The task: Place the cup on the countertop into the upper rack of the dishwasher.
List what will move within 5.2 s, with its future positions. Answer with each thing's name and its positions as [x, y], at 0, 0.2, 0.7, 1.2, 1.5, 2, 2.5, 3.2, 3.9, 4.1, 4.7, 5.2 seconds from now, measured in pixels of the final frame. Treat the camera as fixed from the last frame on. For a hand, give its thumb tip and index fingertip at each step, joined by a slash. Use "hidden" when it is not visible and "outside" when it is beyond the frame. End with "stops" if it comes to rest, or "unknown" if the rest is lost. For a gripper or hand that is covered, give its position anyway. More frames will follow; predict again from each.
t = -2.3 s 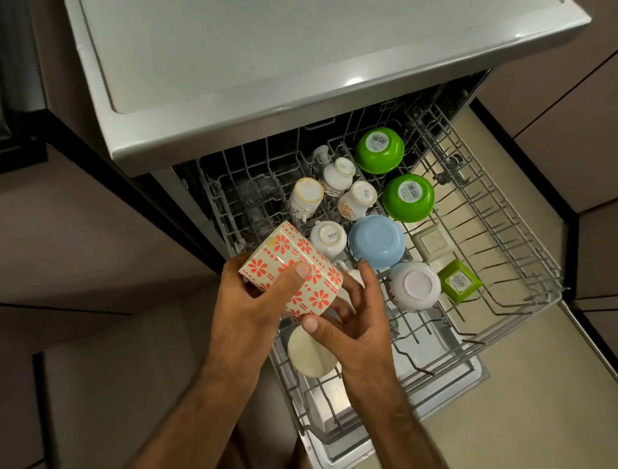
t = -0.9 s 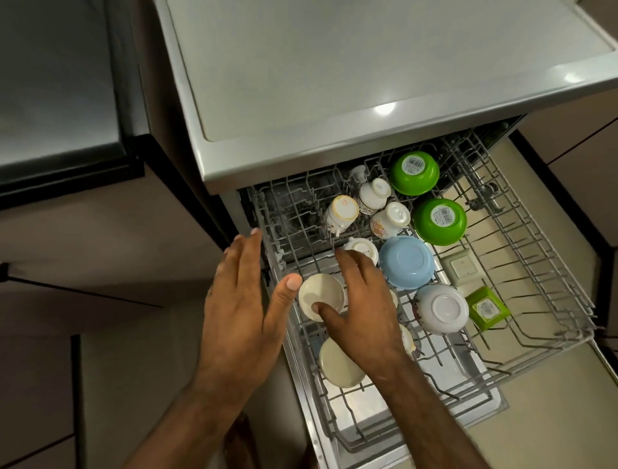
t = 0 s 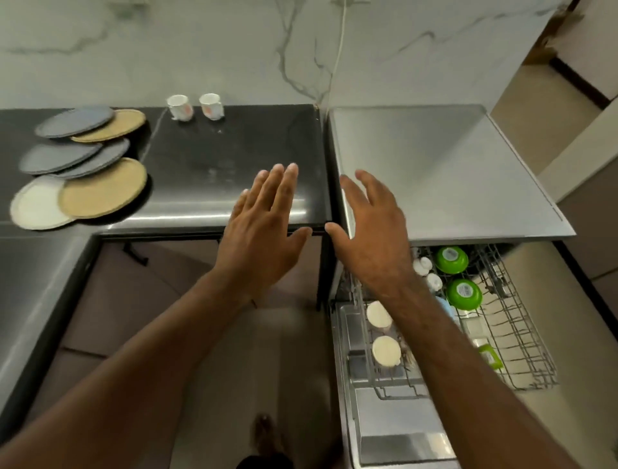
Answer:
small white faceted cup: [180, 107] [180, 107] [180, 107] [180, 107] [180, 107] [180, 107] [178, 104] [171, 100] [178, 98] [194, 111] [262, 187] [364, 243]
small white faceted cup: [211, 106] [211, 106] [211, 106] [211, 106] [211, 106] [211, 106] [209, 103] [205, 95] [221, 107] [236, 122] [312, 202] [405, 257]
left hand: [311, 227]/[288, 164] [252, 206]/[214, 131] [152, 137]/[83, 58] [154, 91]/[102, 33] [164, 91]/[125, 48] [177, 90]/[139, 67] [188, 104]/[161, 93] [180, 102]/[165, 93] [194, 104]/[167, 87] [211, 118]/[183, 97] [276, 205]/[257, 171] [378, 261]/[366, 228]
right hand: [327, 222]/[346, 174] [282, 198]/[298, 132] [188, 141]/[195, 67] [187, 95]/[189, 37] [186, 93]/[195, 50] [186, 93]/[209, 70] [189, 109]/[219, 92] [187, 103]/[207, 90] [204, 120]/[226, 98] [219, 137]/[245, 112] [291, 215]/[324, 185] [390, 271]/[422, 240]

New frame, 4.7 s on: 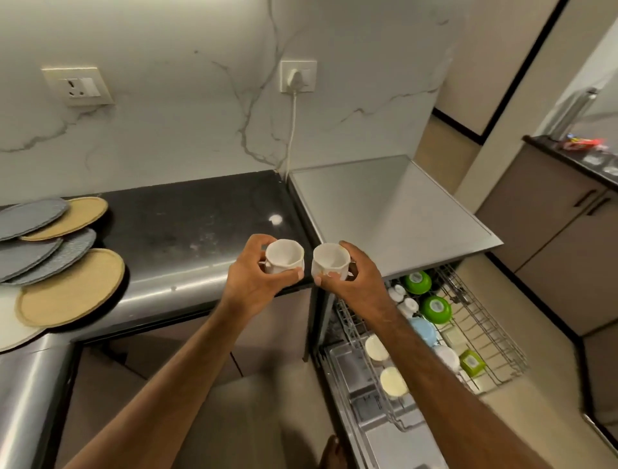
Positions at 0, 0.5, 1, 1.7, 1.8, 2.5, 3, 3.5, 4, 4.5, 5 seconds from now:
small white faceted cup: [284, 258] [369, 284] [364, 301] [357, 310] [357, 310] [366, 305] [370, 302] [349, 300] [349, 302] [356, 302] [356, 302]
small white faceted cup: [330, 263] [401, 292] [386, 307] hidden hidden hidden [363, 327] stops
left hand: [306, 272]/[281, 245] [385, 300]/[366, 273] [378, 315]/[364, 293] [372, 322]/[352, 303] [370, 321]/[352, 302] [379, 310]/[360, 298] [376, 307]/[357, 294] [368, 308]/[352, 297] [373, 312]/[356, 299] [389, 342]/[371, 310] [429, 385]/[411, 350]
right hand: [318, 278]/[336, 246] [396, 306]/[410, 274] [381, 313]/[390, 295] [356, 332]/[359, 307] [355, 333]/[359, 308] [378, 310]/[370, 301] [370, 303]/[377, 292] [348, 307]/[349, 288] [350, 310]/[349, 290] [385, 332]/[382, 312] [416, 373]/[414, 351]

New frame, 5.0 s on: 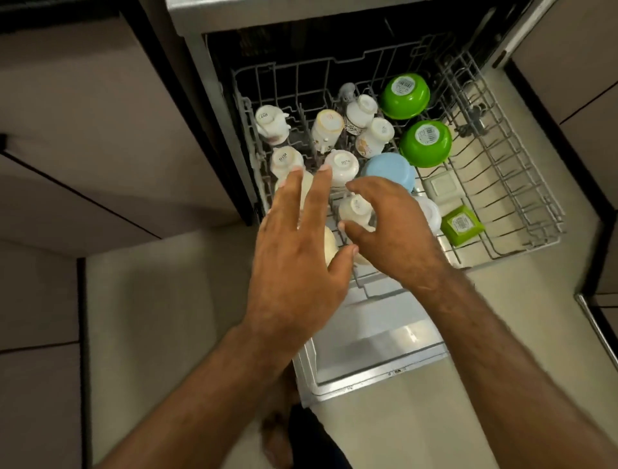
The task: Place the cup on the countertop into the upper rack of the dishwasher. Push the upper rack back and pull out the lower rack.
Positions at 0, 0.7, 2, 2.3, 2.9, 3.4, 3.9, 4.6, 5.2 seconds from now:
upper dishwasher rack: [391, 174] [391, 174] [385, 136] [378, 108] [353, 60] [349, 60] [352, 67] [356, 65] [366, 113]
left hand: [355, 248]/[323, 171] [421, 310]/[387, 284] [370, 225]/[352, 232] [358, 196]/[341, 198] [328, 123]/[311, 130] [327, 112]/[308, 119] [321, 109]/[303, 110] [338, 123]/[317, 95] [341, 173]/[322, 149]
right hand: [346, 227]/[351, 189] [458, 293]/[450, 263] [434, 207]/[423, 204] [421, 178]/[412, 175] [390, 111]/[381, 111] [386, 101]/[376, 99] [385, 96]/[378, 96] [382, 99]/[382, 79] [359, 164]/[359, 143]

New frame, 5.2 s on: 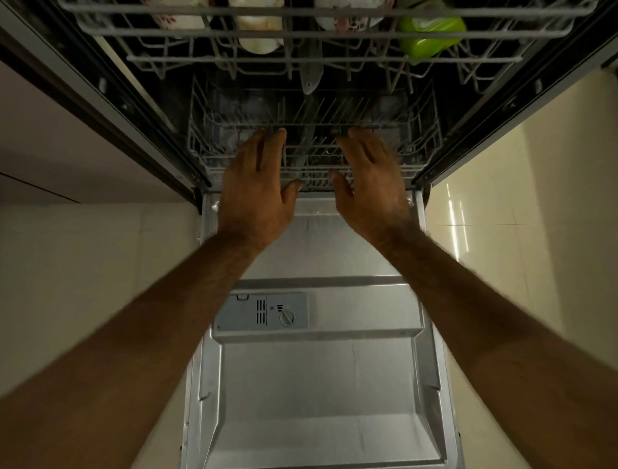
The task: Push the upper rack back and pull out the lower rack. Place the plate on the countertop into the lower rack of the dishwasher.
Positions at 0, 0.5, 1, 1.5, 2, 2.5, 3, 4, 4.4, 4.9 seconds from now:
lower dishwasher rack: [313, 140] [314, 152] [318, 255] hidden hidden outside hidden hidden hidden hidden
left hand: [300, 182]/[274, 132] [301, 178]/[294, 151] [304, 261]/[296, 241] [303, 372]/[297, 349] [302, 456]/[298, 426] outside/[301, 448] outside/[277, 400] unknown
right hand: [334, 173]/[344, 136] [325, 178]/[329, 142] [328, 258]/[334, 233] [337, 365]/[342, 340] [342, 449]/[343, 418] [343, 468]/[346, 441] [318, 465]/[331, 404] unknown

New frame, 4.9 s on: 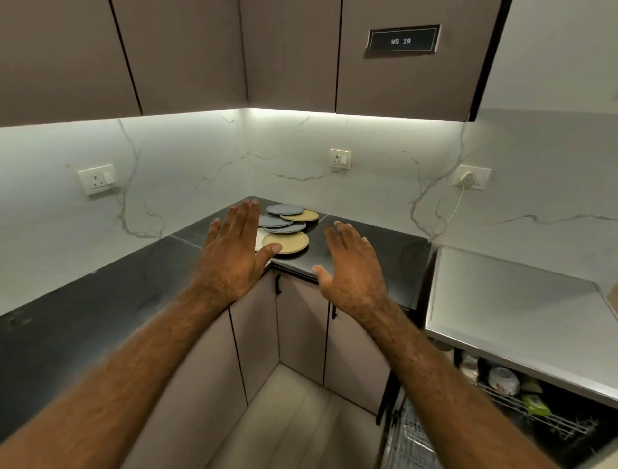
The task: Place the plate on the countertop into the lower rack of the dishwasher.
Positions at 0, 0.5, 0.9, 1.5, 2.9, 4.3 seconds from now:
tan speckled plate: [302, 217] [302, 217] [302, 217] [302, 217] [300, 216] [322, 216]
left hand: [276, 242]/[252, 201] [259, 213]/[240, 180] [275, 192]/[259, 168] [287, 195]/[277, 179] [274, 212]/[272, 212] [275, 202]/[272, 199]
right hand: [315, 267]/[329, 224] [292, 231]/[303, 199] [300, 207]/[307, 182] [301, 206]/[306, 188] [307, 217]/[314, 218] [336, 209]/[335, 212]

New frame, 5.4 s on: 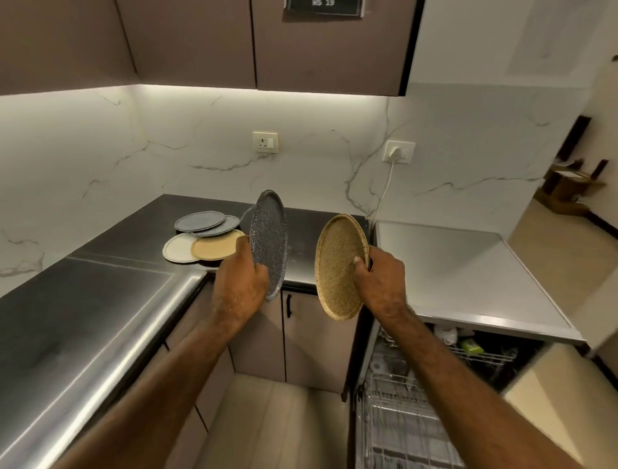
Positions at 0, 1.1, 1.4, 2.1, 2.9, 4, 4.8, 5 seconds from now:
gray speckled plate: [268, 244] [497, 370] [482, 408] [465, 443] [472, 449] [505, 448] [490, 453] [493, 456]
tan speckled plate: [342, 267] [568, 408] [550, 449] [518, 456] [508, 460] hidden [516, 454] [516, 454]
left hand: [258, 260]/[249, 244] [491, 389]/[485, 381] [474, 428]/[472, 422] [460, 463]/[454, 452] outside/[461, 460] [459, 464]/[434, 446] outside/[436, 453] outside/[437, 452]
right hand: [359, 254]/[358, 251] [593, 410]/[582, 408] [570, 449]/[566, 447] [533, 457]/[531, 456] [515, 462]/[523, 459] [516, 463]/[519, 452] outside/[505, 456] outside/[510, 462]

